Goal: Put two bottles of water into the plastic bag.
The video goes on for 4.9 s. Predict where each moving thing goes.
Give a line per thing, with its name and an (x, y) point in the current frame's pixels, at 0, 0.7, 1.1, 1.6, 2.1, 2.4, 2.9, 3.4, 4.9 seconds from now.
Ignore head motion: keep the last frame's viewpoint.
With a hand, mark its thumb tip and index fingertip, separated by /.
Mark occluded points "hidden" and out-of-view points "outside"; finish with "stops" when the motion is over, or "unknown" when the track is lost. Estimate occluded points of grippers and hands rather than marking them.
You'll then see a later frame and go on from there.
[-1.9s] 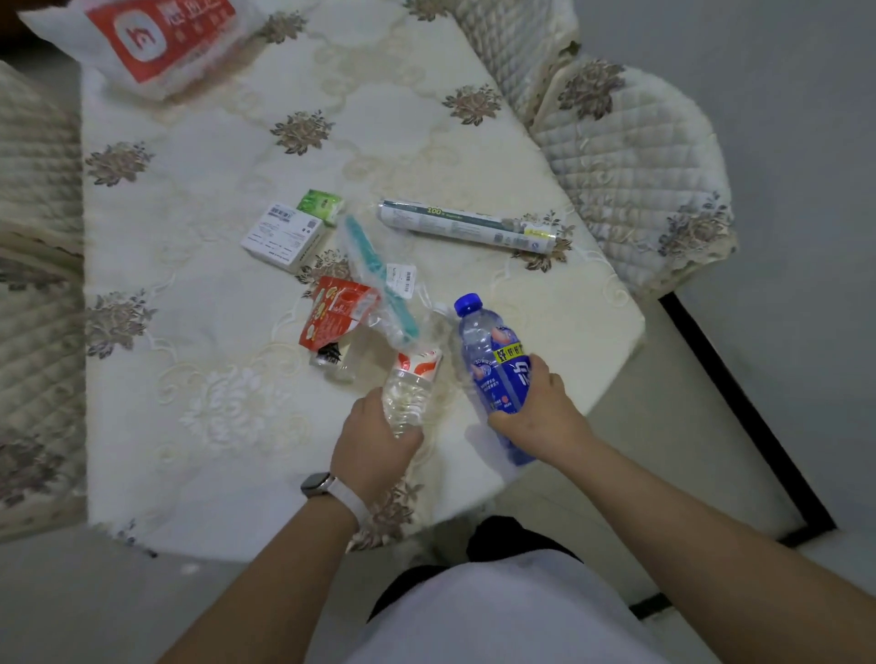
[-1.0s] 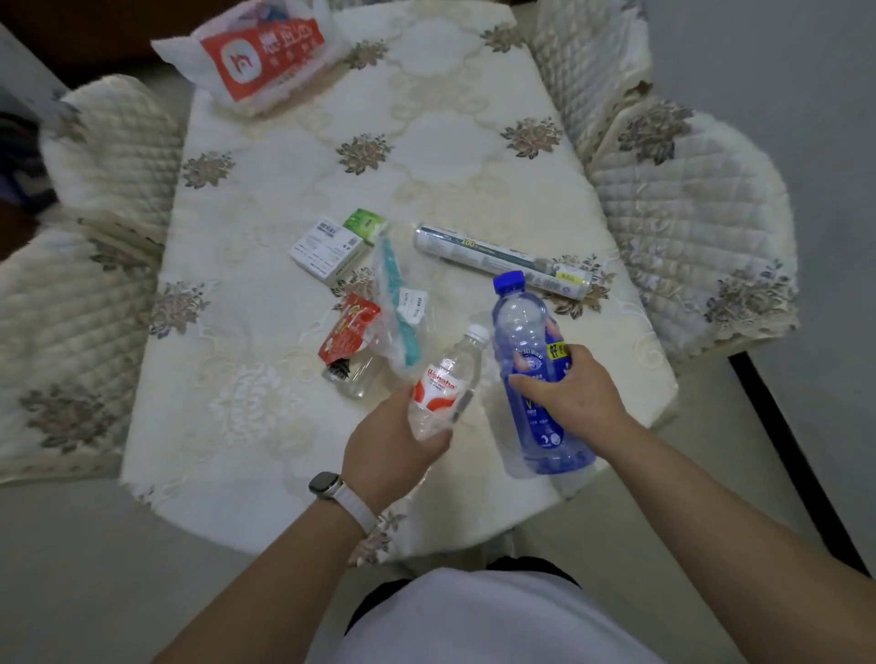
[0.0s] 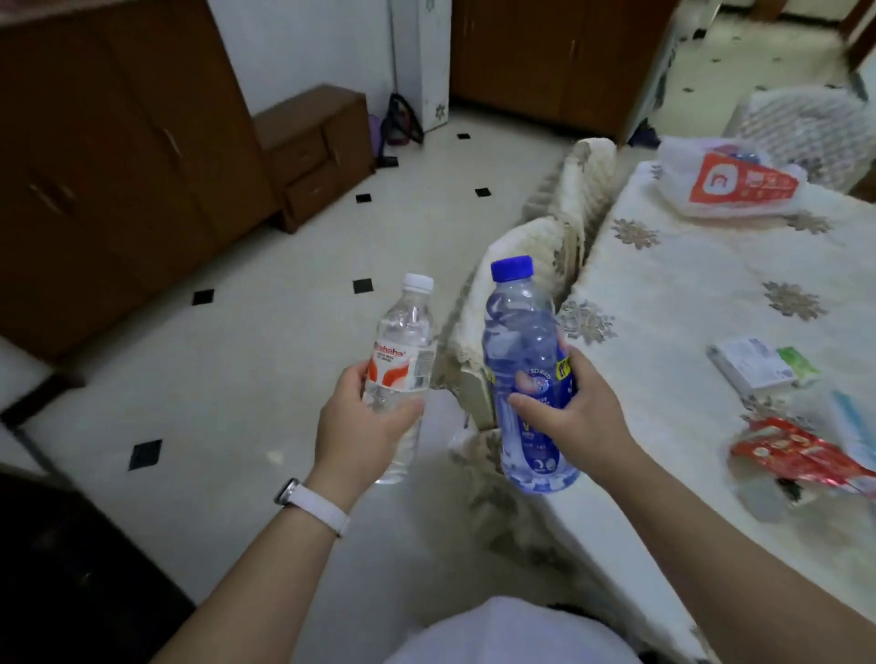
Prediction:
clear water bottle with white cap and red-white label: (398, 376) (252, 251) (233, 193) (230, 122) (319, 104) (377, 66) (449, 65) (500, 51) (741, 75)
blue drink bottle with blue cap: (528, 376) (344, 220) (320, 162) (295, 103) (375, 105) (434, 71) (494, 79) (528, 52) (731, 68)
left hand: (420, 398)/(392, 368) (270, 264)/(246, 244) (250, 209)/(227, 189) (241, 132)/(225, 119) (323, 117)/(316, 102) (382, 79)/(375, 63) (449, 76)/(447, 62) (498, 57)/(500, 50) (727, 77)/(744, 75)
right hand: (513, 400)/(534, 348) (332, 235)/(351, 204) (307, 176)/(327, 153) (286, 117)/(300, 95) (364, 107)/(386, 99) (423, 74)/(445, 67) (483, 77)/(505, 77) (518, 51)/(540, 51) (725, 70)/(741, 67)

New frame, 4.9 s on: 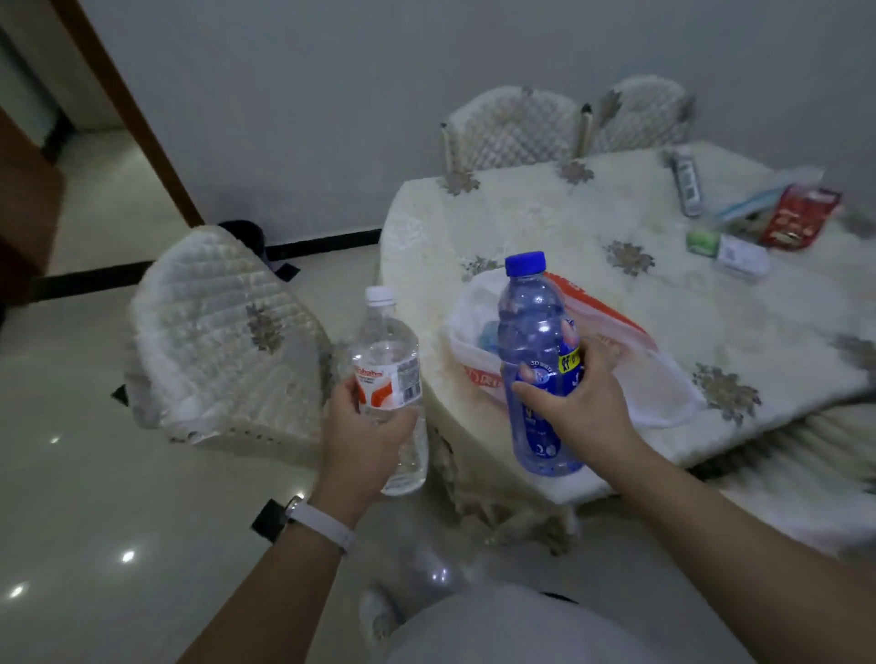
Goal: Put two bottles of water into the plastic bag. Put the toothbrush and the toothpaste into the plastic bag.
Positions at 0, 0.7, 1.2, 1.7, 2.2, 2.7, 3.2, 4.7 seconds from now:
clear water bottle with white cap and red-white label: (389, 389) (517, 258) (557, 250) (529, 264) (521, 274) (515, 265) (527, 267) hidden
blue drink bottle with blue cap: (541, 367) (660, 292) (672, 258) (633, 213) (609, 188) (596, 226) (586, 241) (788, 412)
left hand: (410, 413)/(380, 383) (529, 279)/(507, 260) (576, 266)/(553, 241) (546, 282)/(527, 252) (543, 292)/(520, 266) (535, 283)/(511, 255) (542, 291)/(529, 254) outside
right hand: (515, 388)/(550, 343) (611, 333)/(666, 307) (617, 303)/(665, 290) (589, 264)/(639, 250) (569, 246)/(621, 222) (555, 276)/(604, 261) (547, 291)/(585, 267) outside

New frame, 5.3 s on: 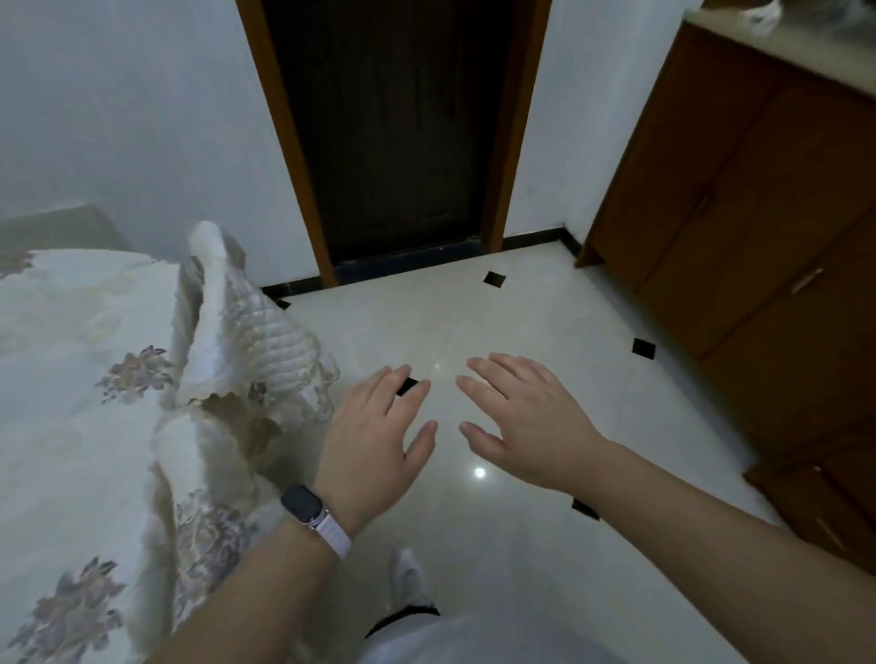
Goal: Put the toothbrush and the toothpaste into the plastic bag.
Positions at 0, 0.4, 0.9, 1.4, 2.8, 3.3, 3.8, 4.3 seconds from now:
left hand: (427, 421)/(418, 386) (390, 292)/(385, 267) (394, 186)/(386, 173) (355, 142)/(342, 131) (90, 92)/(66, 92) outside outside outside
right hand: (467, 423)/(467, 383) (424, 291)/(430, 269) (421, 174)/(419, 171) (384, 130)/(378, 131) (105, 76)/(92, 78) outside outside outside

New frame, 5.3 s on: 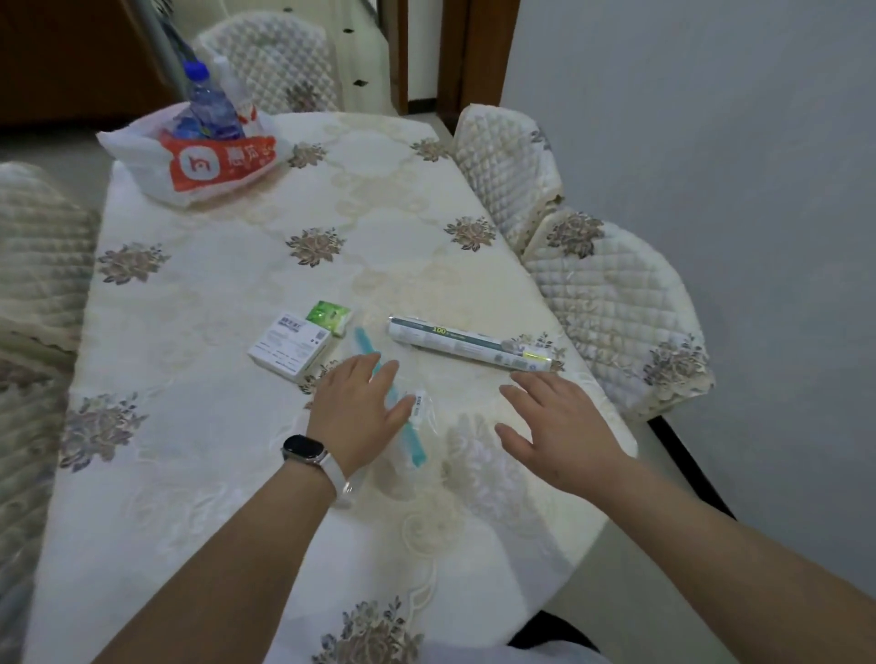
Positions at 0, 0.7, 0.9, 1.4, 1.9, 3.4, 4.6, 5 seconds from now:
teal toothbrush in clear wrapper: (391, 397) (394, 389) (390, 380) (409, 356) (294, 490) outside outside outside
white roll of cling film: (471, 345) (474, 337) (471, 337) (487, 346) (400, 407) outside outside outside
left hand: (409, 395)/(390, 367) (407, 382)/(387, 366) (400, 376)/(392, 365) (427, 353)/(415, 337) (309, 473)/(287, 466) unknown
right hand: (503, 424)/(510, 396) (485, 368)/(480, 344) (489, 367)/(481, 338) (486, 357)/(484, 340) (408, 430)/(405, 403) outside outside outside

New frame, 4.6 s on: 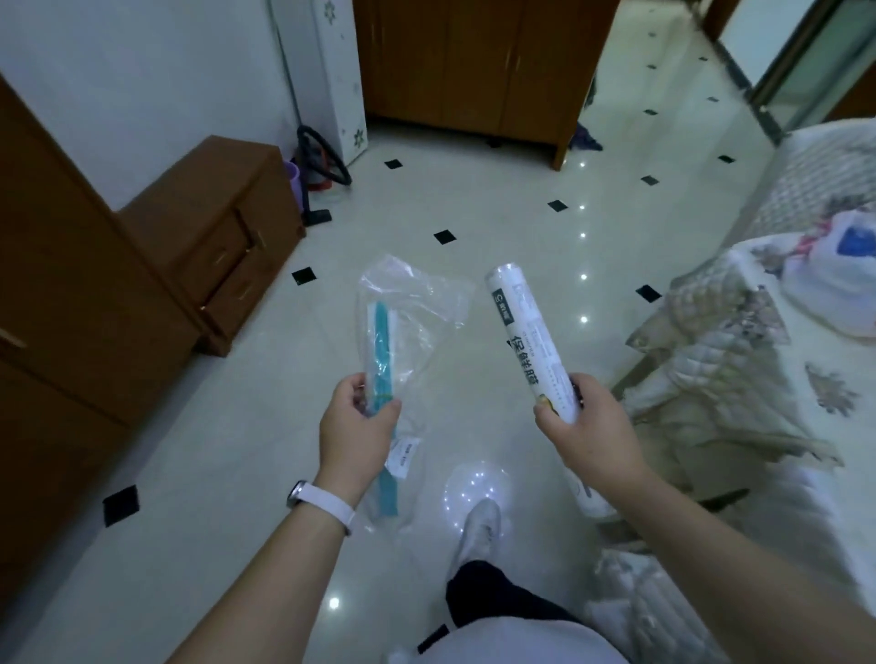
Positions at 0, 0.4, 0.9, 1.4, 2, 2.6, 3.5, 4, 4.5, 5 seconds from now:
teal toothbrush in clear wrapper: (385, 407) (438, 262) (549, 191) (596, 121) (692, 120) (869, 116) outside outside outside outside
white roll of cling film: (550, 386) (565, 259) (657, 209) (686, 131) (760, 146) outside outside outside outside outside
left hand: (395, 397)/(377, 379) (445, 260)/(432, 239) (556, 195)/(550, 177) (603, 127)/(601, 114) (697, 127)/(702, 116) (870, 124)/outside outside outside outside outside
right hand: (541, 406)/(554, 401) (556, 281)/(564, 281) (645, 222)/(652, 225) (672, 139)/(683, 140) (745, 152)/(763, 150) outside outside outside outside outside

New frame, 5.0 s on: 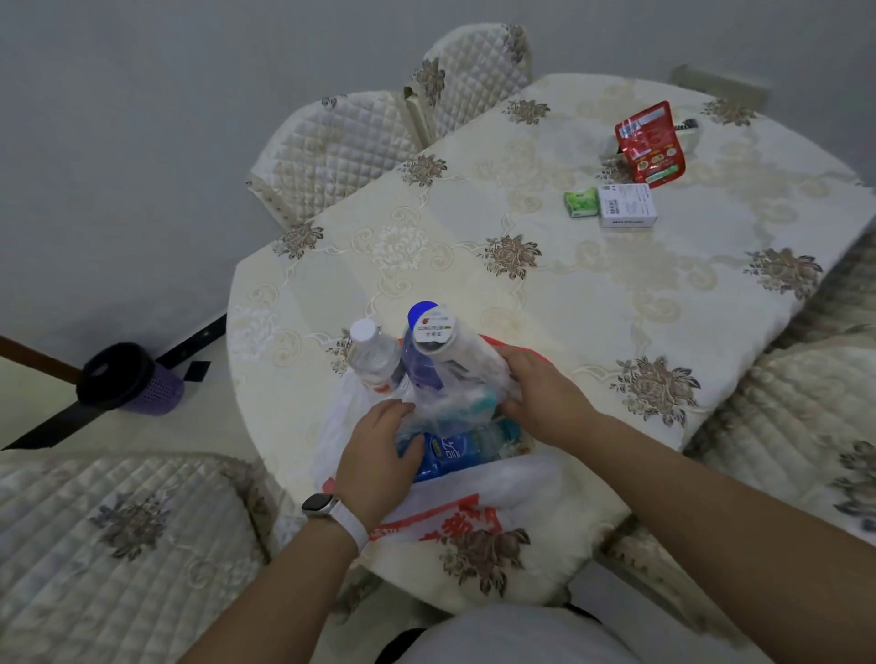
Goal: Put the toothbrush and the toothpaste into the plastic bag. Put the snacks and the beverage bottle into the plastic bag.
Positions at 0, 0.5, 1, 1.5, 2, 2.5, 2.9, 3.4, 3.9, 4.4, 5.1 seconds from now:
left hand: (417, 439)/(418, 416) (388, 480)/(389, 438) (471, 613)/(485, 544) outside outside outside outside outside outside outside outside
right hand: (495, 405)/(488, 346) (503, 439)/(519, 390) (554, 641)/(590, 576) outside unknown

